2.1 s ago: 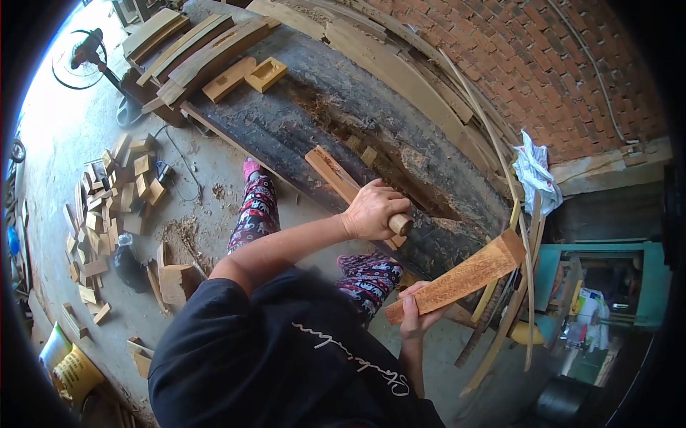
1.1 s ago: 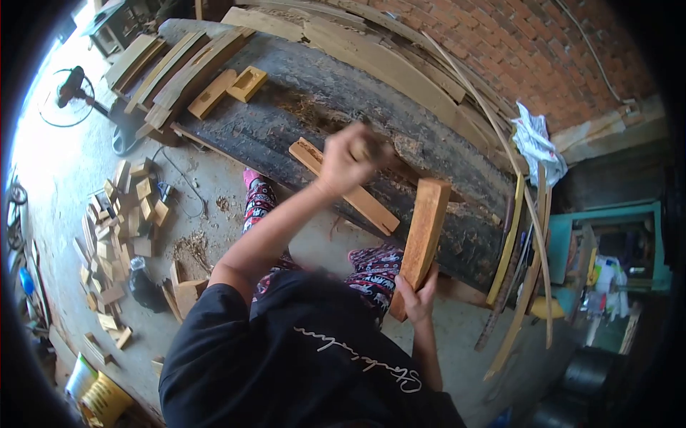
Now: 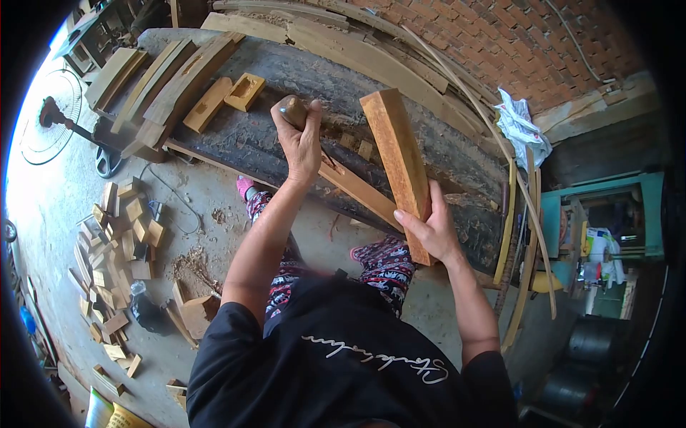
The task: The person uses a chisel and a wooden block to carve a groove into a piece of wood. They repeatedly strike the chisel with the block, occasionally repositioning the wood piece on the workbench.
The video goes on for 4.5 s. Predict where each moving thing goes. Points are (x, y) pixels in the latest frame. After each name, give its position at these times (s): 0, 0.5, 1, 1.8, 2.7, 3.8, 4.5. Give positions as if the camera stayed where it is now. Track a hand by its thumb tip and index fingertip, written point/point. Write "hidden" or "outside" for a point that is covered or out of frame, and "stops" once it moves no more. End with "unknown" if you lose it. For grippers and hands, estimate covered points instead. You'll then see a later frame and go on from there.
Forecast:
wooden-handled chisel: (299, 121) (305, 121) (293, 117) (301, 123) (304, 136) (321, 129) (318, 135)
long wooden striking block: (400, 171) (374, 100) (348, 54) (307, 65) (404, 183) (369, 87) (381, 107)
left hand: (314, 103)/(298, 102) (324, 105)/(303, 103) (310, 103)/(292, 101) (318, 108)/(300, 108) (314, 118)/(304, 128) (342, 113)/(326, 115) (335, 118)/(320, 119)
right hand: (399, 213)/(414, 181) (389, 156)/(411, 108) (368, 97)/(374, 50) (341, 118)/(350, 63) (403, 208)/(410, 195) (413, 104)/(393, 74) (421, 129)/(403, 98)

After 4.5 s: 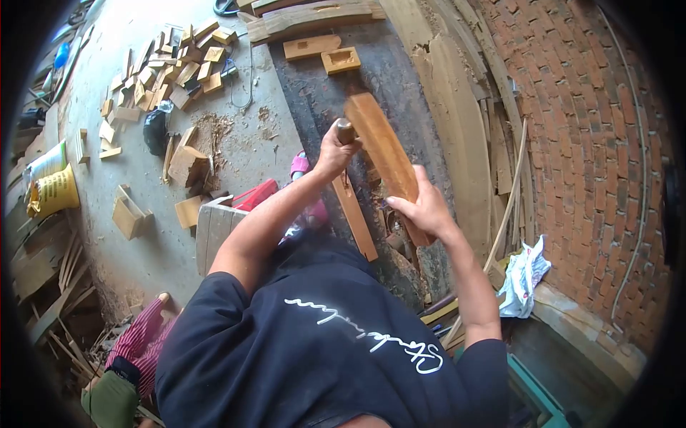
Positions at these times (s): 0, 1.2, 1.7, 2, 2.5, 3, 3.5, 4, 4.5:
wooden-handled chisel: (343, 137) (341, 101) (359, 205) (378, 183) (385, 165) (365, 165) (362, 166) (357, 177) (360, 170)
long wooden striking block: (386, 160) (418, 116) (384, 212) (380, 227) (359, 225) (373, 209) (432, 235) (392, 278) (368, 215)
left hand: (364, 138)/(355, 129) (366, 103)/(354, 103) (364, 211)/(367, 204) (386, 191)/(386, 175) (394, 175)/(392, 161) (364, 175)/(372, 163) (360, 176)/(368, 167) (355, 186)/(366, 179) (356, 180)/(364, 173)
right hand: (394, 199)/(408, 169) (404, 154)/(419, 131) (375, 240)/(394, 224) (367, 255)/(387, 239) (341, 245)/(372, 233) (343, 228)/(371, 225) (365, 234)/(406, 242) (340, 234)/(362, 236) (336, 234)/(356, 236)

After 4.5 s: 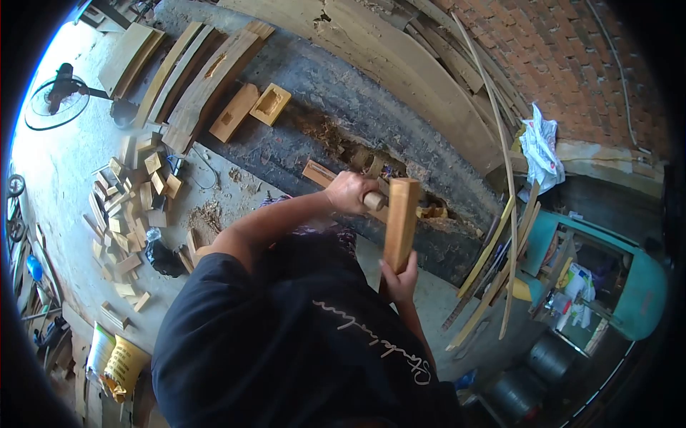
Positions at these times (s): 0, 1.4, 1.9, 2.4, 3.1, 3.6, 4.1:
wooden-handled chisel: (367, 197) (356, 197) (349, 193) (351, 195) (328, 147) (308, 129) (308, 127)
long wooden striking block: (400, 230) (403, 218) (432, 214) (424, 218) (417, 201) (414, 185) (402, 179)
left hand: (369, 208)/(372, 196) (357, 205)/(361, 193) (350, 200)/(352, 190) (354, 204)/(355, 192) (347, 158)/(333, 146) (332, 137)/(323, 136) (330, 134)/(319, 134)
right hand: (386, 263)/(402, 252) (389, 250)/(409, 237) (398, 251)/(423, 237) (391, 259)/(419, 239) (390, 246)/(419, 222) (387, 233)/(417, 205) (379, 228)/(410, 199)

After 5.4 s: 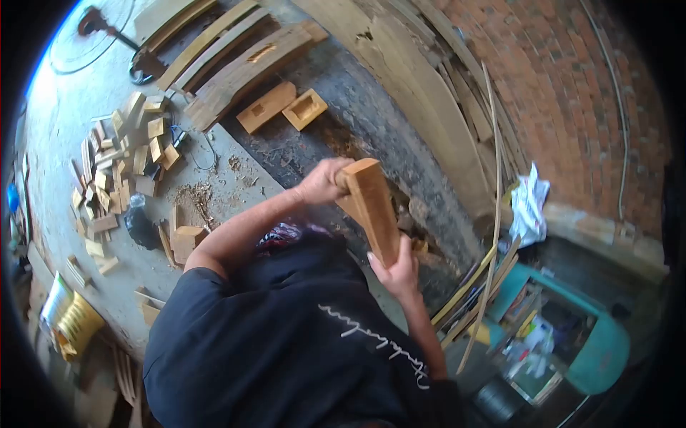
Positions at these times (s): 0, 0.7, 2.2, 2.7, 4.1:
wooden-handled chisel: (340, 180) (350, 209) (374, 172) (371, 202) (353, 206)
long wooden striking block: (375, 212) (385, 228) (367, 231) (380, 241) (428, 245)
left hand: (354, 188)/(360, 172) (352, 218)/(361, 205) (376, 185)/(380, 161) (379, 207)/(383, 197) (357, 210)/(361, 203)
right hand: (372, 255)/(395, 231) (371, 264)/(392, 246) (355, 264)/(376, 254) (368, 263)/(384, 254) (397, 277)/(422, 260)

